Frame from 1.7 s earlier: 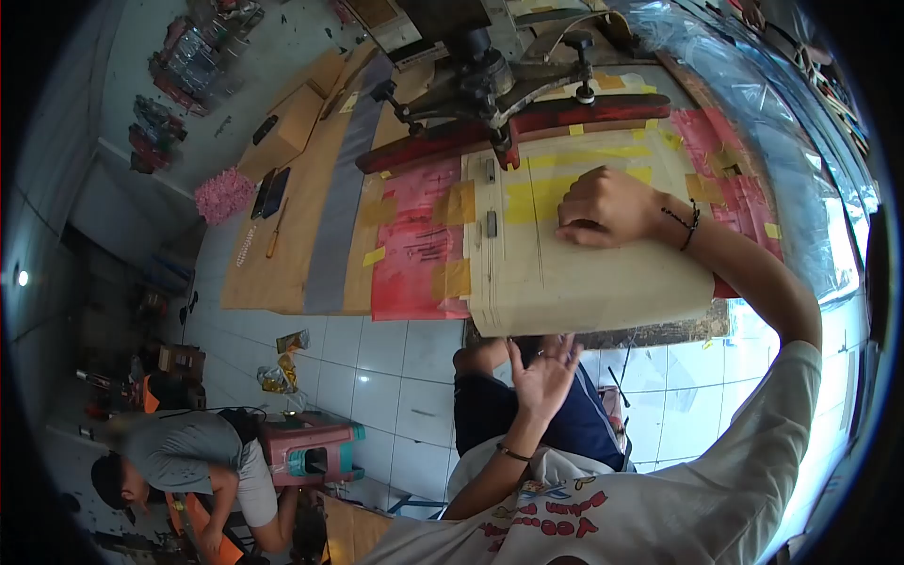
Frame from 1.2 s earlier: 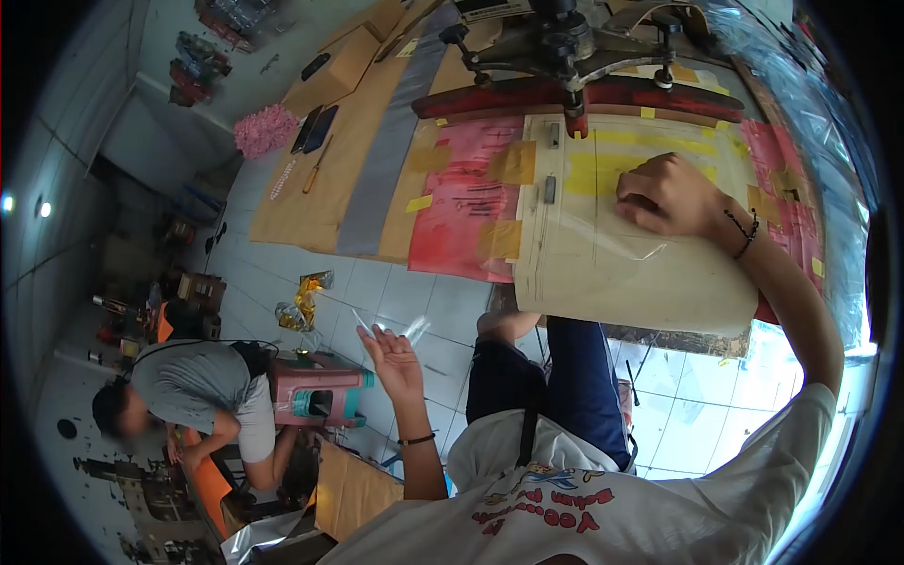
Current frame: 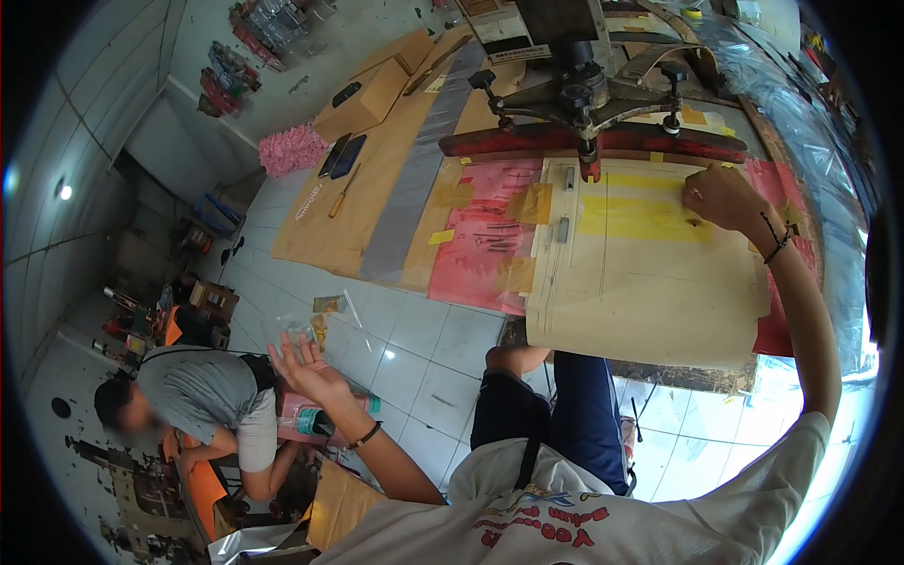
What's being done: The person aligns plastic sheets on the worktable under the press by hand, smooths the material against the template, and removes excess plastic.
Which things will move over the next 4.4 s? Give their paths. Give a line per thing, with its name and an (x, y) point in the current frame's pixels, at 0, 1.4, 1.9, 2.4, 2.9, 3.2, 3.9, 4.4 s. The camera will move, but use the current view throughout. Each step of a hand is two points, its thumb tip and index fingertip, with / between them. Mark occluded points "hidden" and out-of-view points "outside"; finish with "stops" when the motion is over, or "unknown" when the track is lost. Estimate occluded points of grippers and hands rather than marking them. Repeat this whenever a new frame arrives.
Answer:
long clear plastic sheet: (325, 325) (407, 228) (266, 230) (624, 246) (609, 304) (587, 302) (624, 281) (647, 282)
left hand: (281, 347)/(268, 345) (328, 208)/(323, 178) (134, 318)/(114, 276) (621, 152)/(624, 139) (608, 448)/(625, 414) (500, 365)/(479, 347) (606, 331)/(600, 273) (607, 393)/(626, 381)
right hand: (688, 194)/(698, 198) (675, 259)/(675, 208) (676, 409)/(634, 394) (648, 264)/(622, 209) (639, 211)/(653, 214) (642, 205)/(658, 206) (654, 191)/(659, 156) (672, 172)/(664, 142)

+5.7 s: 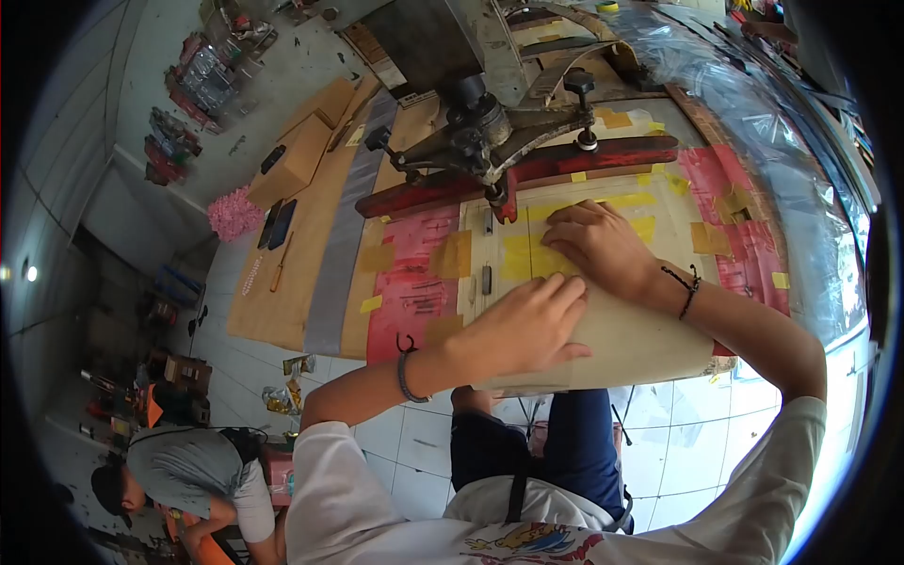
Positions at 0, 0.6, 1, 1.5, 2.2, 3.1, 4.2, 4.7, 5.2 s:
long clear plastic sheet: (551, 290) (540, 272) (537, 271) (537, 263) (545, 264) (534, 265) stops
left hand: (579, 350)/(575, 301) (567, 343)/(560, 326) (572, 332)/(561, 309) (568, 333)/(570, 286) (571, 323)/(570, 267) (573, 340)/(568, 289) (572, 337)/(570, 283) (572, 340)/(570, 286) (572, 340)/(566, 290)

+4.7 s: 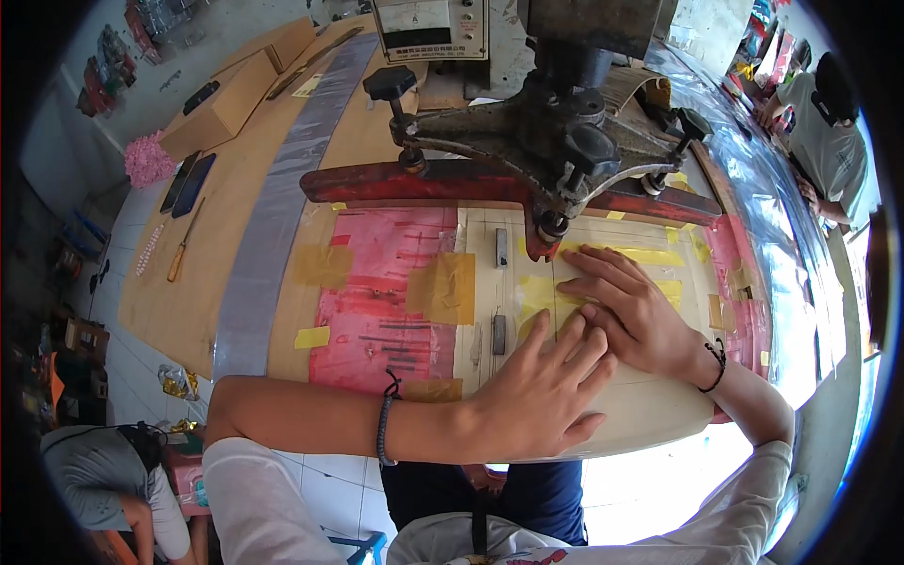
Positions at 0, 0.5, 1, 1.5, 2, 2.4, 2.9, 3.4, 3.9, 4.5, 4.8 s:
left hand: (598, 417)/(604, 356) (598, 418)/(598, 360) (600, 423)/(599, 358) (595, 421)/(596, 359) (579, 454)/(630, 424) stops
right hand: (589, 311)/(571, 288) (593, 311)/(583, 288) (588, 314)/(577, 286) (588, 313)/(575, 288) (587, 313)/(579, 287) (585, 314)/(577, 286) (588, 314)/(581, 292) (589, 314)/(580, 292) (589, 315)/(582, 295) (586, 316)/(581, 304) (589, 315)/(582, 304)

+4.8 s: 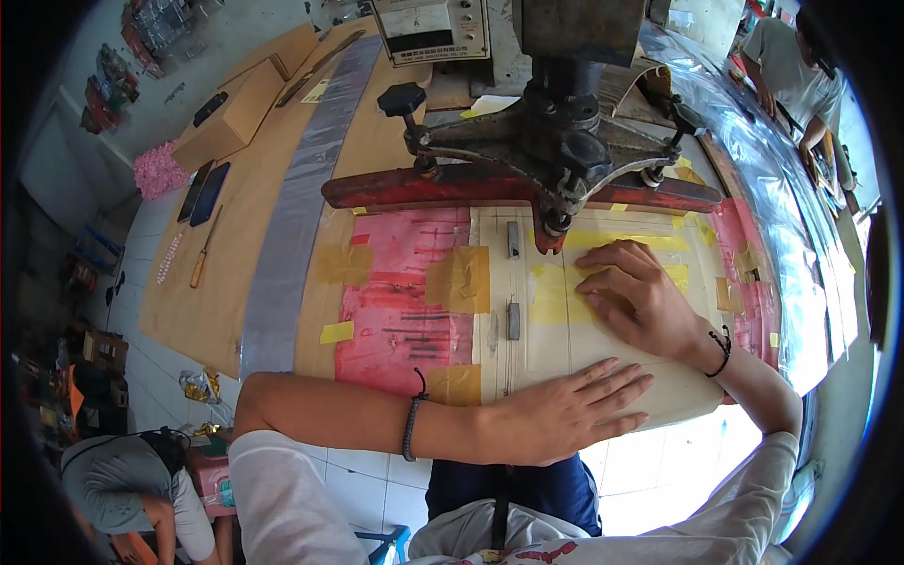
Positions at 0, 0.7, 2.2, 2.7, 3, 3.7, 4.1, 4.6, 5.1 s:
small clear plastic piece: hidden hidden hidden hidden hidden (633, 249) (630, 249) (644, 257) (603, 271)
left hand: (595, 442)/(643, 407) (594, 440)/(645, 406) (582, 447)/(644, 407) (583, 459)/(643, 415) (582, 466)/(642, 420) (605, 431)/(633, 366) stops
right hand: (598, 301)/(591, 290) (597, 302)/(591, 292) (596, 297)/(588, 278) (590, 288)/(573, 250) (591, 293)/(572, 258) (602, 272)/(611, 235) (606, 275)/(613, 245) (624, 263)/(631, 217) (603, 297)/(597, 258)

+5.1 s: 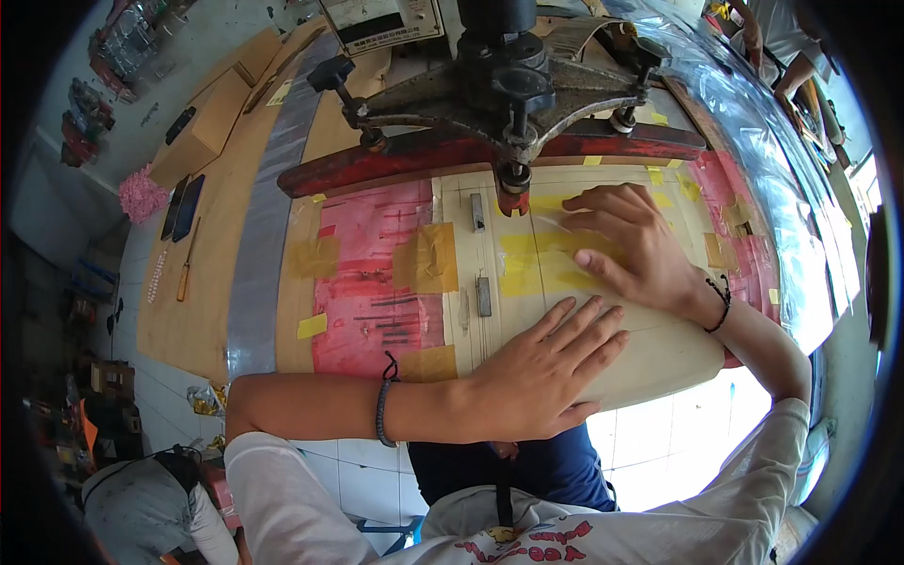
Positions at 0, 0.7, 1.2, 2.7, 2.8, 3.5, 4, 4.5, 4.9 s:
small clear plastic piece: (576, 234) (577, 238) (567, 258) (558, 266) (558, 265) (558, 260) stops
left hand: (593, 409)/(622, 334) (597, 406)/(618, 323) (595, 348)/(585, 279) (587, 346)/(578, 282) (586, 345)/(581, 281) (583, 332)/(586, 270) (578, 324)/(585, 260) (586, 332)/(587, 259) (590, 340)/(582, 266)
right hand: (579, 262)/(569, 221) (588, 271)/(584, 203) (585, 278)/(572, 222) (579, 314)/(565, 255) (577, 313)/(564, 254) (577, 307)/(563, 244) (578, 305)/(562, 238) (582, 301)/(566, 243) (581, 300)/(566, 249)

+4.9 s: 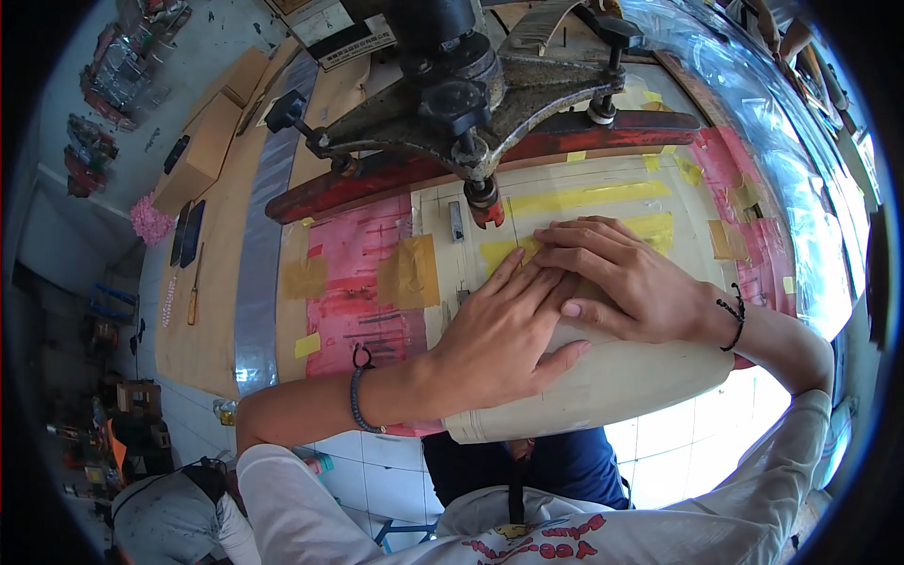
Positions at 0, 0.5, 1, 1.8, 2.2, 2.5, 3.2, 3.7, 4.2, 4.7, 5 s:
long clear plastic sheet: (531, 307) (532, 308) (558, 311) (544, 308) (535, 309) (533, 309) (534, 305) (534, 307) stops
left hand: (581, 349)/(569, 270) (569, 322)/(548, 234) (548, 350)/(545, 288) (501, 340)/(484, 268) (502, 335)/(488, 268) (492, 324)/(485, 266) (493, 326)/(482, 274) (495, 325)/(483, 278) (490, 324)/(480, 274) (494, 331)/(473, 281) (494, 331)/(476, 280)
right hand: (565, 310)/(548, 255) (566, 288)/(550, 229) (572, 242)/(557, 203) (563, 248)/(551, 210) (564, 250)/(554, 210) (567, 249)/(558, 204) (567, 253)/(555, 211) stops

